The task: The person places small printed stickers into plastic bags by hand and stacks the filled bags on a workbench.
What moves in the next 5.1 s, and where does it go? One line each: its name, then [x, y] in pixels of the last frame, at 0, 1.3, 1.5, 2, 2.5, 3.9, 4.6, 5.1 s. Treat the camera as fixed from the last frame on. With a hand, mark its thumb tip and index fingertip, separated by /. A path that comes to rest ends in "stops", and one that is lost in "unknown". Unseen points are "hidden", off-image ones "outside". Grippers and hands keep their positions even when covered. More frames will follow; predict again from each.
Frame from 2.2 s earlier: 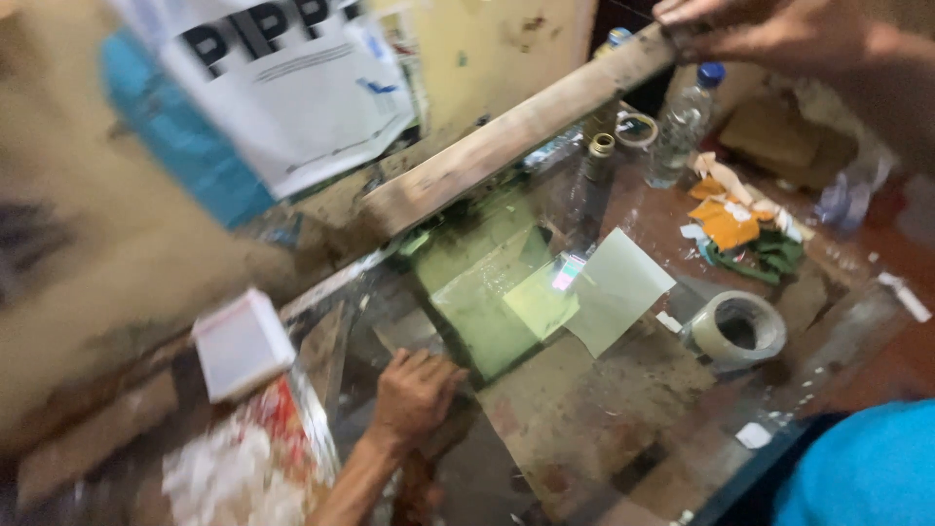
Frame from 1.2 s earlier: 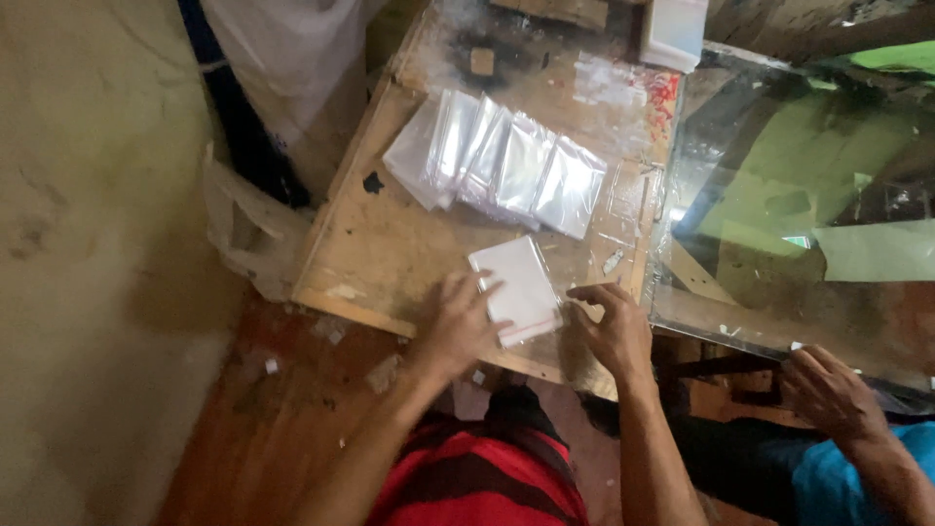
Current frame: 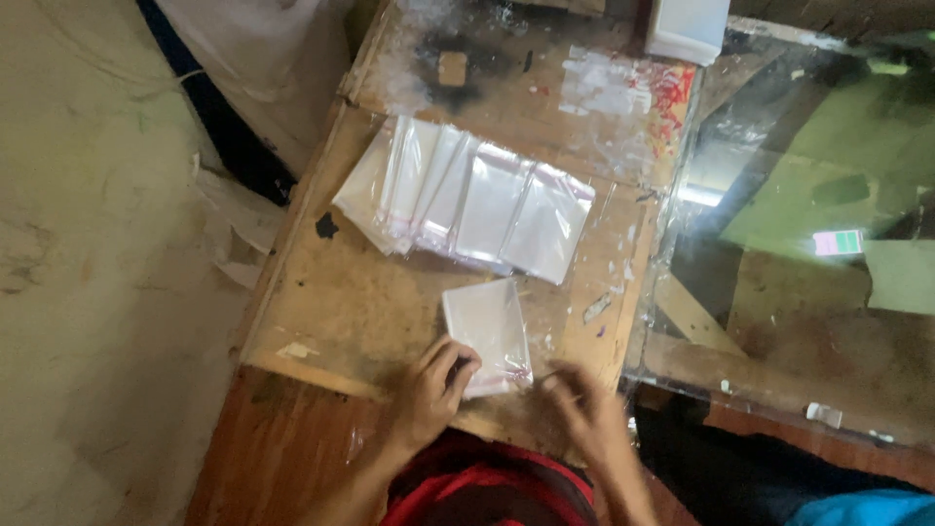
bundle of clear plastic bags: [488, 338] [463, 351] [469, 360] [455, 371] [472, 357] [443, 348] hidden hidden
left hand: [474, 364]/[472, 366] [461, 389]/[487, 366] [459, 377]/[482, 367] [407, 343]/[421, 353] [75, 268]/outside [468, 337]/[464, 334] unknown
right hand: [549, 385]/[546, 369] [496, 374]/[487, 351] [499, 376]/[494, 389] [497, 382]/[492, 363] [508, 357]/[500, 352] [474, 362]/[469, 364] outside outside

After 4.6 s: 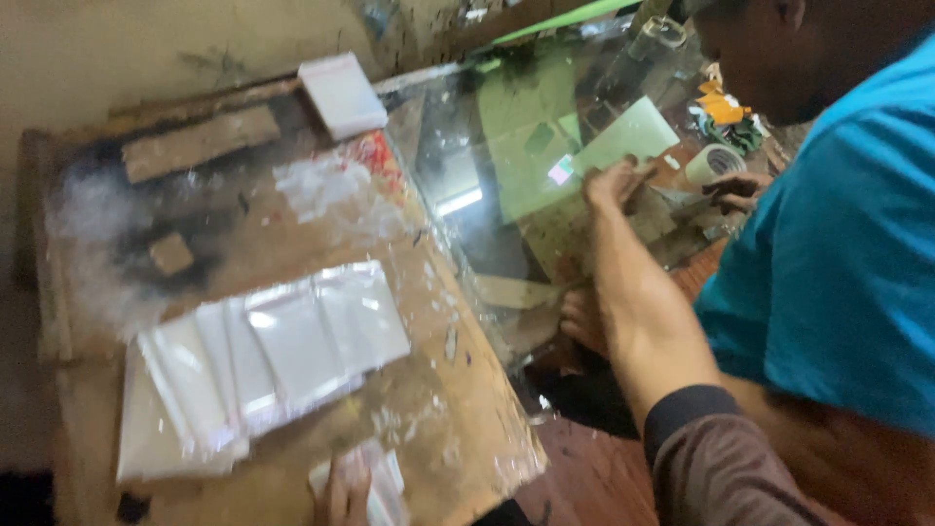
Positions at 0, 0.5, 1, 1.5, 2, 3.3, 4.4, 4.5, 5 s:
bundle of clear plastic bags: hidden hidden hidden hidden [363, 484] [352, 511] stops
roll of clear tape: [716, 168] [731, 172] [609, 56] hidden hidden [579, 108] stops
right hand: [622, 163]/[642, 155] [689, 173]/[710, 171] [608, 75]/[599, 72] [583, 66]/[581, 53] [523, 138]/[537, 117] [392, 502]/[416, 439] [389, 499]/[398, 483] [388, 500]/[402, 475] [400, 491]/[407, 477]

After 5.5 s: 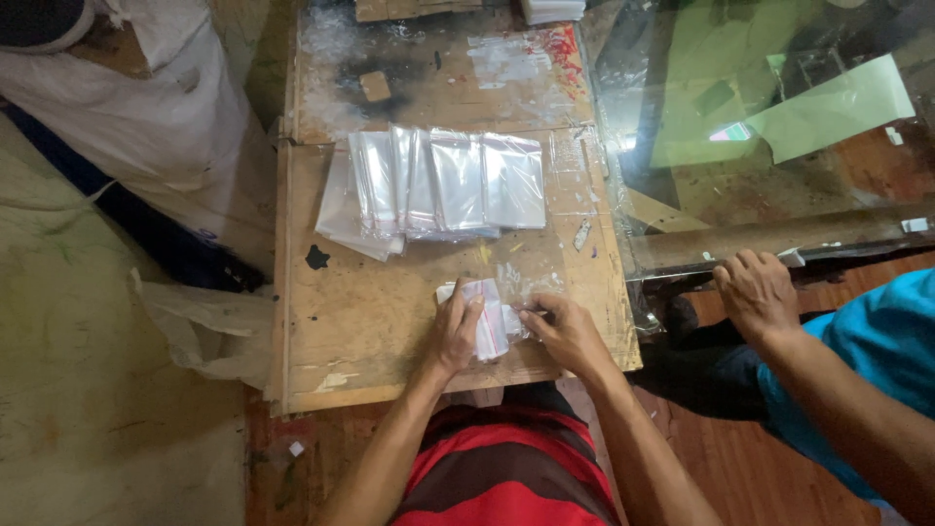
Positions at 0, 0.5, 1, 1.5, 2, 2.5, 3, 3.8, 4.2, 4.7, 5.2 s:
bundle of clear plastic bags: [476, 317] [494, 313] [565, 255] [530, 304] [514, 289] [509, 294] [495, 293] [504, 306] [524, 305] [621, 92] outside
left hand: [479, 300]/[485, 298] [492, 303]/[496, 300] [452, 306]/[458, 278] [464, 286]/[476, 283] [486, 306]/[483, 286] [483, 313]/[475, 286] [480, 311]/[471, 287] [472, 304]/[465, 306] [488, 295]/[489, 292] [607, 97]/[596, 97] outside
right hand: [522, 316]/[518, 311] [516, 284]/[509, 290] [609, 248]/[606, 257] [576, 283]/[574, 297] [535, 306]/[555, 265] [536, 306]/[548, 277] [536, 305]/[545, 281] [551, 300]/[549, 288] [574, 290]/[564, 273] [657, 29]/[653, 17] outside

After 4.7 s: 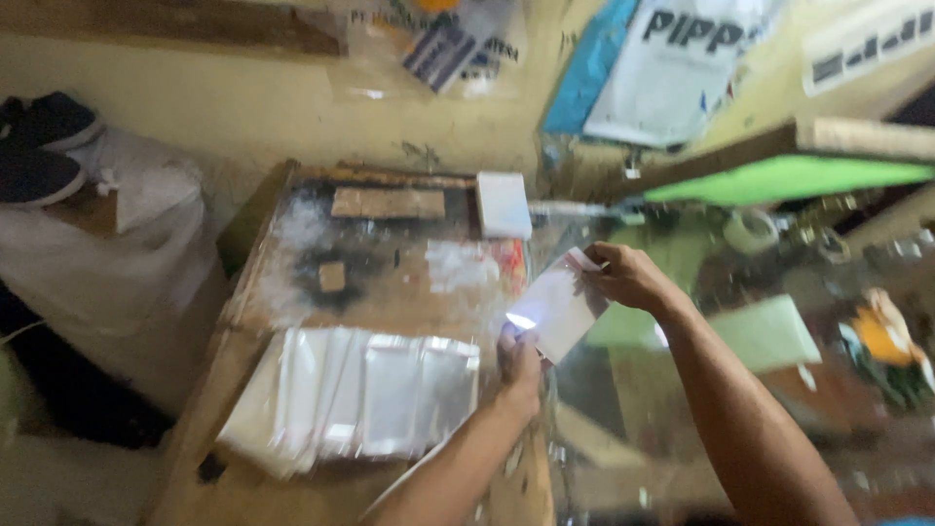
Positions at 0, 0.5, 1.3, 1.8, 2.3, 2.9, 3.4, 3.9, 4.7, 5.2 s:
bundle of clear plastic bags: [560, 305] [515, 201] [501, 195] [504, 208] stops
bundle of clear plastic bags: [447, 389] [447, 389] [447, 389] [447, 389] [445, 399] [384, 520] [442, 513] [444, 503] [448, 494] [448, 492]
small razor blade: [512, 452] [512, 452] [512, 452] [512, 452] [512, 452] [512, 452] [513, 451] outside outside outside
left hand: [537, 329]/[530, 321] [529, 232]/[512, 222] [504, 232]/[473, 194] [484, 213]/[461, 168] [446, 372]/[445, 343] outside/[398, 489] [419, 513]/[439, 466] outside/[435, 525] outside/[442, 512] outside/[444, 511]
right hand: [582, 274]/[580, 262] [515, 174]/[509, 168] [519, 220]/[528, 206] [530, 249]/[537, 218] [470, 378]/[479, 358] outside/[529, 507] [527, 459]/[522, 445] outside outside outside

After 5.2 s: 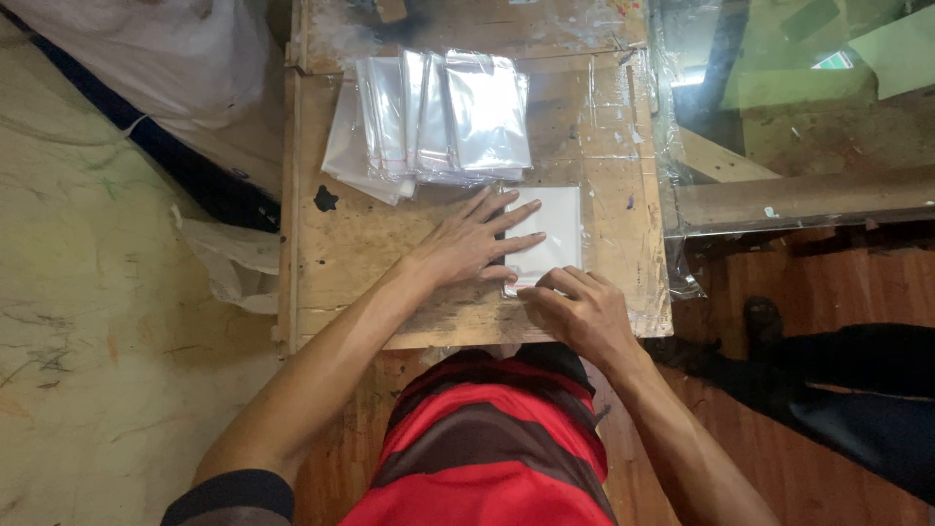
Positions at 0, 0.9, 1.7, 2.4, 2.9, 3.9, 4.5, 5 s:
bundle of clear plastic bags: [542, 240] [539, 243] [522, 248] [534, 244] [527, 236] [557, 228] [516, 252] [514, 256]
small razor blade: [520, 295] [582, 300] [617, 190] stops
clear plastic wrapper: hidden hidden hidden [577, 262] [575, 259] [288, 259] hidden hidden
left hand: [520, 283]/[542, 241] [514, 283]/[538, 242] [563, 269]/[562, 262] [548, 266]/[564, 250] [542, 249]/[526, 248] [264, 280]/[268, 284] [517, 277]/[513, 253] [531, 261]/[523, 244]
right hand: [530, 298]/[528, 300] [601, 302]/[602, 305] [583, 268]/[586, 266] [593, 266]/[594, 252] [595, 273]/[582, 271] [588, 235]/[591, 231] [531, 251]/[540, 267] [539, 258]/[532, 255]

